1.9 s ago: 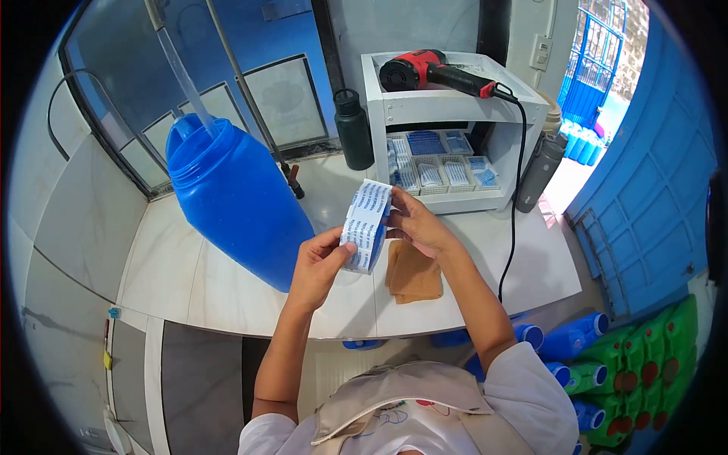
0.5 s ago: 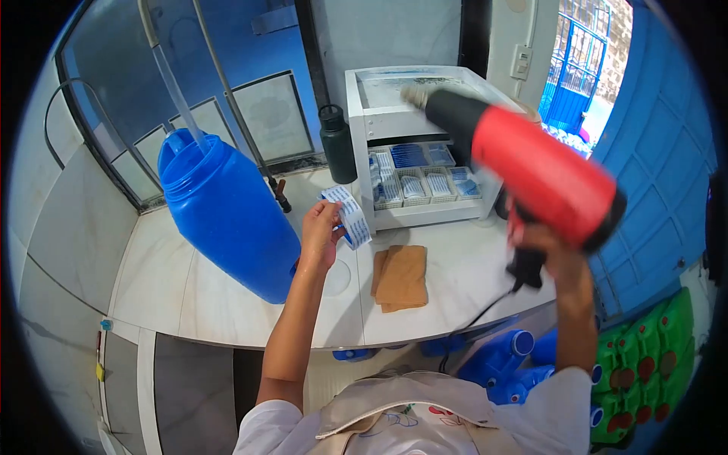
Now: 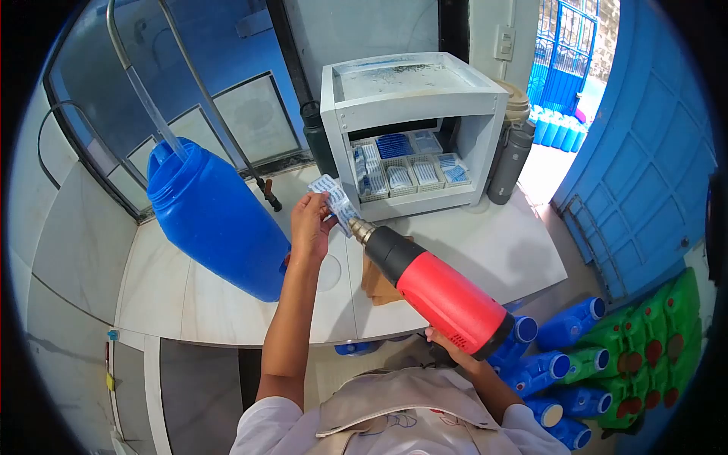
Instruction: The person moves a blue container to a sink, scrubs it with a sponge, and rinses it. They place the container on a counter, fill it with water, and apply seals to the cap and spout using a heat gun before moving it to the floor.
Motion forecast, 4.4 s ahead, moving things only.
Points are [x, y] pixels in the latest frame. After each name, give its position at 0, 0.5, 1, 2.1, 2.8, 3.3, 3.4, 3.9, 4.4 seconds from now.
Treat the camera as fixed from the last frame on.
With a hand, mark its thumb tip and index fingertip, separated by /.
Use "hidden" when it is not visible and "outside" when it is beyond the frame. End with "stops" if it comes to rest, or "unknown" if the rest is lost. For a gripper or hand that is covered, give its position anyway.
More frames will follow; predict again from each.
blue cap with printed seal band: [334, 202] [334, 201] [333, 210] [316, 202] [292, 201] [297, 204] [296, 206] [274, 288] [200, 287]
red and black heat gun: [441, 293] [463, 280] [467, 235] [470, 247] [442, 267] [484, 169] [459, 102] [376, 74] [385, 77]
left hand: [325, 190]/[325, 193] [292, 201]/[304, 193] [293, 217]/[303, 200] [273, 212]/[283, 202] [271, 213]/[291, 205] [328, 211]/[323, 208] [334, 226]/[326, 219] [269, 298]/[268, 286] [202, 298]/[206, 288]
right hand: [425, 332]/[429, 317] [455, 319]/[448, 307] [466, 281]/[456, 274] [477, 288]/[464, 282] [432, 315]/[429, 299] [472, 219]/[473, 202] [460, 148]/[467, 128] [385, 59]/[381, 43] [277, 201]/[272, 194]

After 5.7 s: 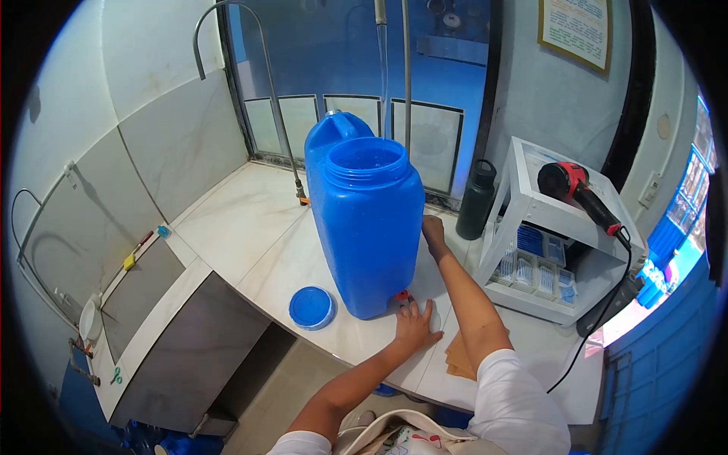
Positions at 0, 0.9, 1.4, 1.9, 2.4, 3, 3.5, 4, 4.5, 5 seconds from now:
blue cap with printed seal band: [312, 308] [312, 308] [312, 308] [312, 308] [312, 308] [314, 308] [288, 173] [388, 160] [372, 156] [355, 154]
translucent round inner lid: [427, 316] [264, 307] [267, 184] [372, 149] [370, 147] [364, 154] [364, 154] hidden hidden hidden
left hand: [439, 330]/[428, 296] [235, 302]/[255, 294] [242, 200]/[257, 189] [370, 162]/[366, 152] [361, 161]/[359, 149] [326, 302]/[308, 273] [286, 164]/[284, 146] [374, 149]/[380, 138] [347, 148]/[316, 139] [415, 150]/[404, 145]
right hand: [423, 215]/[416, 219] [413, 206]/[411, 214] [420, 228]/[423, 220] [415, 146]/[401, 130] [376, 164]/[382, 160] [392, 160]/[381, 149] [425, 122]/[397, 108] [399, 137]/[380, 132] [390, 114]/[370, 128] [366, 130]/[344, 128]

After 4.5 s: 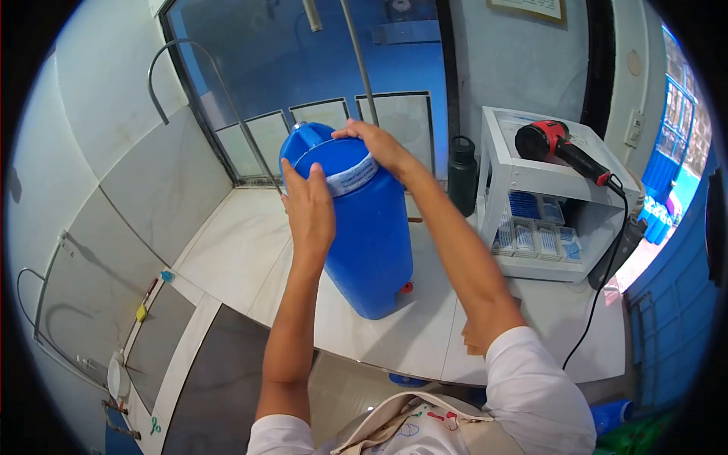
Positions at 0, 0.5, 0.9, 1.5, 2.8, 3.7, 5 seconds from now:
blue cap with printed seal band: [337, 165] [321, 165] [328, 159] [327, 157] [337, 167] stops
red and black heat gun: [547, 142] [547, 142] [547, 142] [547, 142] [547, 142] [545, 141] [562, 170]
left hand: [312, 163]/[283, 159] [380, 147]/[369, 145] [374, 156]/[373, 153] [357, 169]/[360, 162] [298, 149]/[278, 146] [381, 163]/[353, 134] [191, 222]/[208, 200]
right hand: [348, 117]/[333, 135] [330, 138]/[308, 141] [343, 141]/[317, 146] [361, 135]/[346, 136] [362, 111]/[362, 136] [556, 152]/[559, 144] [567, 230]/[559, 220]

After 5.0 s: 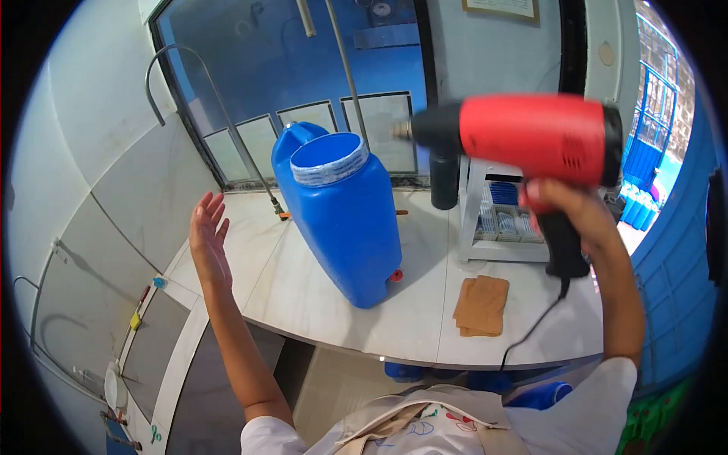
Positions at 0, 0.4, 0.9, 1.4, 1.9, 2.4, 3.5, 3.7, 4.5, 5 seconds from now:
blue water container with red spout: [345, 220] [345, 220] [345, 220] [345, 220] [345, 220] [345, 220] [359, 204] [368, 206] [324, 251] [348, 381]
blue cap with printed seal band: [329, 157] [329, 157] [329, 157] [329, 157] [329, 157] [329, 157] [336, 157] [334, 158] [302, 167] [334, 312]
red and black heat gun: [523, 139] [427, 109] [384, 62] [512, 174] [423, 274] [502, 113] [501, 124] [512, 123] stops
left hand: [196, 206]/[210, 189] [190, 229]/[199, 214] [207, 232]/[217, 213] [217, 218]/[228, 200] [197, 218]/[212, 192] [202, 216]/[216, 189] [362, 153]/[339, 130] [338, 128]/[336, 124] [311, 149]/[315, 126] [286, 304]/[309, 268]
right hand: [532, 186]/[527, 183] [451, 190]/[450, 181] [401, 109]/[411, 112] [521, 210]/[508, 204] [421, 329]/[420, 312] [512, 151]/[502, 155] [517, 140]/[520, 108] [485, 173]/[489, 155] [380, 295]/[376, 300] [419, 415]/[400, 395]

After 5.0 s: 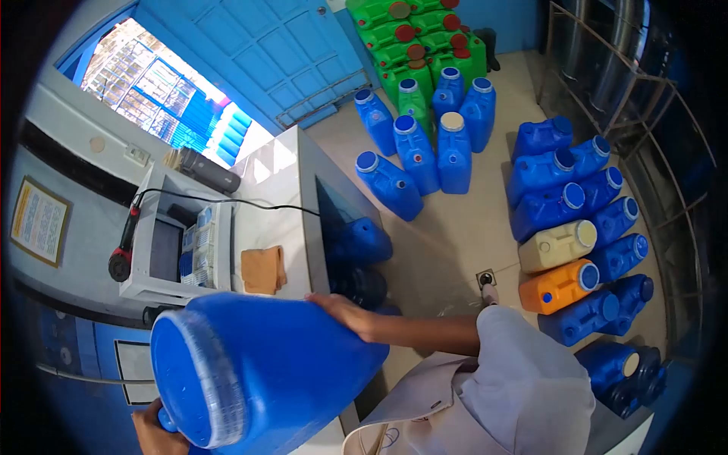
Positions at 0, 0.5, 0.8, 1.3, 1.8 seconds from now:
blue water container with red spout: [271, 366] [451, 275] [489, 278] [457, 289] [472, 224]
blue cap with printed seal band: [196, 379] [447, 276] [490, 290] [466, 266] [474, 206]
left hand: [190, 415]/[165, 394] [444, 319]/[421, 326] [484, 314]/[476, 309] [471, 285]/[468, 291] [474, 226]/[474, 231]
right hand: [311, 292]/[307, 318] [471, 211]/[461, 226] [494, 223]/[492, 229] [541, 216]/[541, 217] [545, 195]/[544, 197]

